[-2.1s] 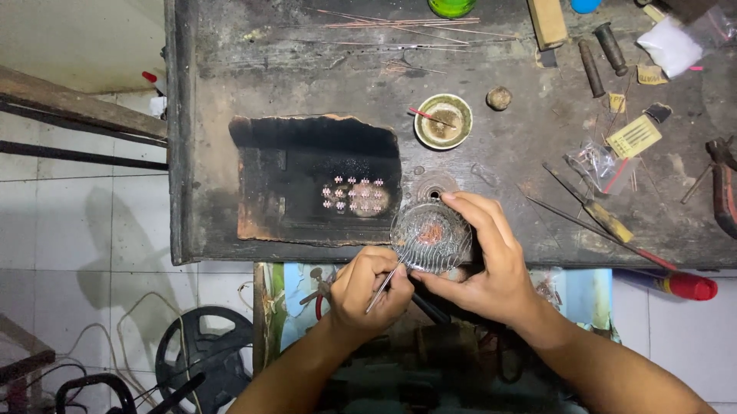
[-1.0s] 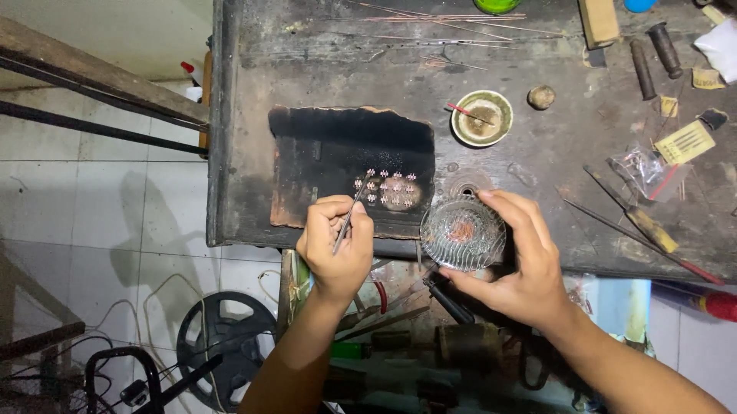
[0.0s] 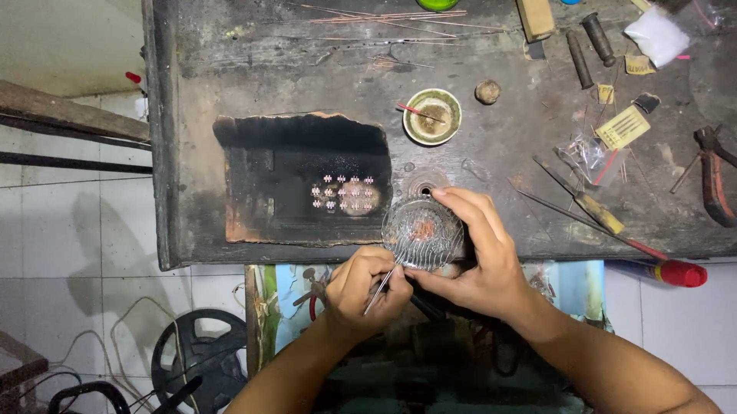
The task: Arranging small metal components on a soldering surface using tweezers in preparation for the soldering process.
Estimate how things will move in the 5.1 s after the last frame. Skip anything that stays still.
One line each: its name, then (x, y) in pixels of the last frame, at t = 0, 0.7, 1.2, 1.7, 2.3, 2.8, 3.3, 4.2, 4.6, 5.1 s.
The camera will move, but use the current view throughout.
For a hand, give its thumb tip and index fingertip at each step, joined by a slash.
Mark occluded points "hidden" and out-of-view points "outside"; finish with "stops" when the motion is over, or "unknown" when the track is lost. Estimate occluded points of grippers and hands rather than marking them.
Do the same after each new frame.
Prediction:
metal tweezers: (383, 283) (309, 240) (316, 224) (324, 246) (377, 278) (314, 237) (322, 225) (318, 232) (319, 230) (356, 280)
left hand: (397, 269)/(387, 270) (317, 224)/(312, 231) (320, 214)/(315, 221) (330, 235)/(323, 242) (391, 263)/(381, 267) (322, 224)/(315, 232) (327, 217)/(321, 224) (323, 219)/(320, 229) (323, 219)/(319, 226) (364, 262)/(362, 267)

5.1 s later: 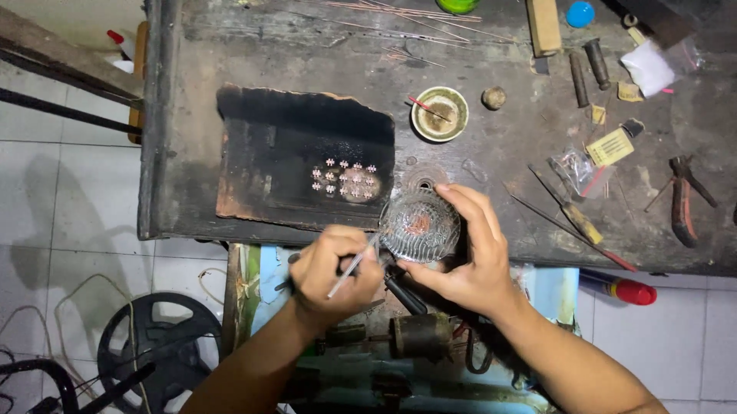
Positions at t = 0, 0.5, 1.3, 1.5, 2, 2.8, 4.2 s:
metal tweezers: (354, 265) (381, 269) (343, 248) (316, 210) (331, 208) (366, 268) (333, 207)
left hand: (364, 247)/(361, 252) (395, 251)/(388, 263) (350, 233)/(352, 246) (320, 197)/(321, 211) (332, 192)/(333, 204) (381, 252)/(374, 262) (335, 193)/(335, 204)

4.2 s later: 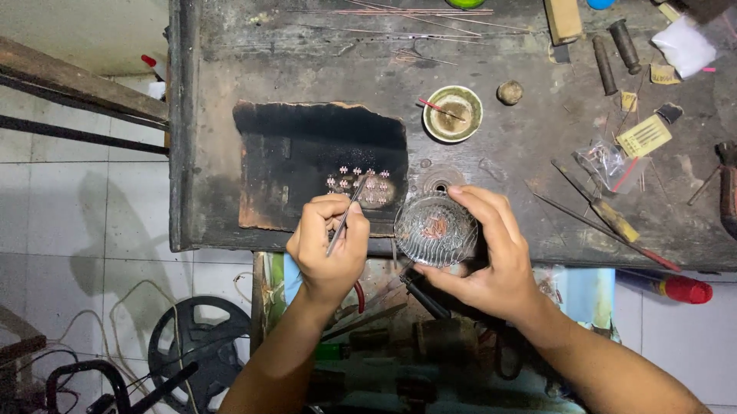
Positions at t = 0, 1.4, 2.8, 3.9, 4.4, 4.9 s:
metal tweezers: (346, 216) (391, 275) (358, 216) (395, 276) (355, 231) (364, 223)
left hand: (347, 202)/(347, 213) (408, 256)/(402, 267) (359, 199)/(358, 209) (407, 256)/(401, 270) (358, 217)/(356, 228) (367, 207)/(366, 216)

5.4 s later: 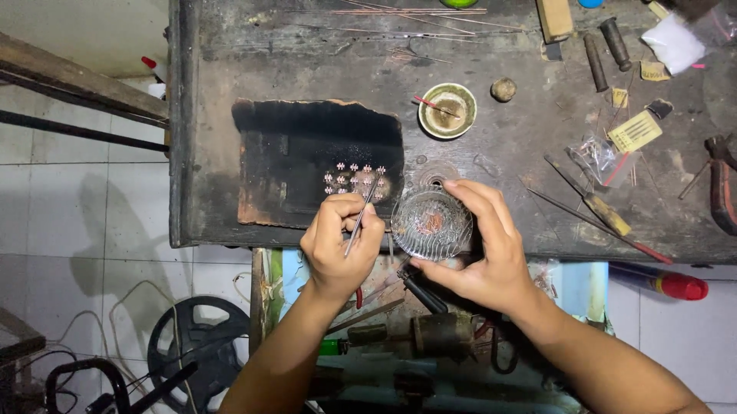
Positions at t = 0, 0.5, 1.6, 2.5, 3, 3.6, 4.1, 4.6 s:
metal tweezers: (362, 215) (361, 220) (276, 230) (288, 233) (299, 235) (348, 247) stops
ribbed clear glass bowl: (432, 224) (433, 222) (488, 180) (491, 173) stops
left hand: (362, 204)/(362, 213) (363, 208)/(364, 218) (274, 218)/(271, 230) (290, 219)/(308, 218) (298, 224)/(310, 209) (356, 232)/(351, 241) stops
right hand: (416, 258)/(449, 188) (416, 257)/(450, 188) (460, 212)/(532, 150) (457, 202)/(532, 146) (394, 232)/(444, 172) (385, 239)/(409, 250) stops

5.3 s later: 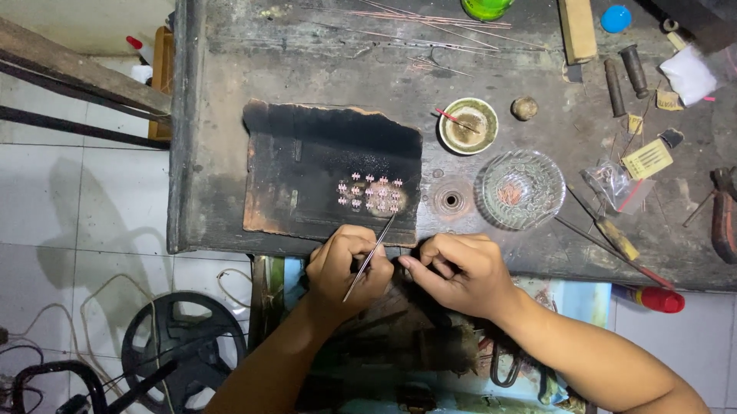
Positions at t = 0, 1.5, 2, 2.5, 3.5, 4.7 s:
metal tweezers: (368, 256) (353, 257) (354, 254) (352, 255) (342, 252) (321, 251)
left hand: (377, 242)/(373, 256) (358, 240)/(356, 255) (359, 237)/(358, 252) (356, 237)/(354, 254) (345, 238)/(343, 254) (331, 231)/(327, 248)

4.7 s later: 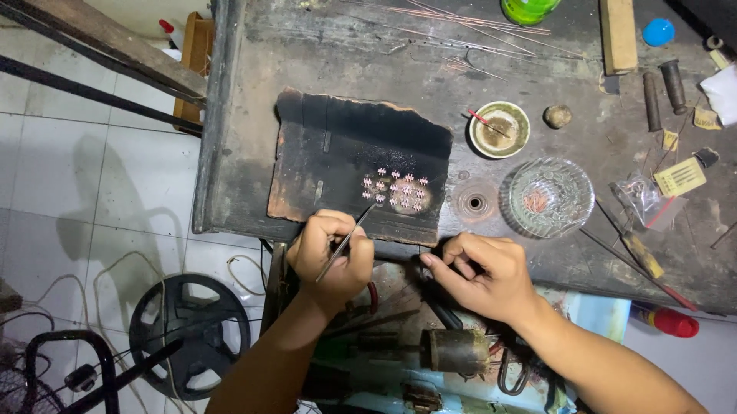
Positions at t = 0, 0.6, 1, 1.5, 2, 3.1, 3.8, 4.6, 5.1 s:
metal tweezers: (344, 243) (335, 239) (338, 239) (337, 228) (340, 227) (342, 229) (348, 231) (352, 230) (362, 233)
left hand: (355, 224)/(351, 240) (342, 221)/(341, 237) (344, 219)/(344, 234) (340, 212)/(343, 225) (342, 209)/(345, 224) (347, 211)/(347, 225) (353, 214)/(354, 229) (359, 214)/(359, 230) (365, 218)/(366, 234)

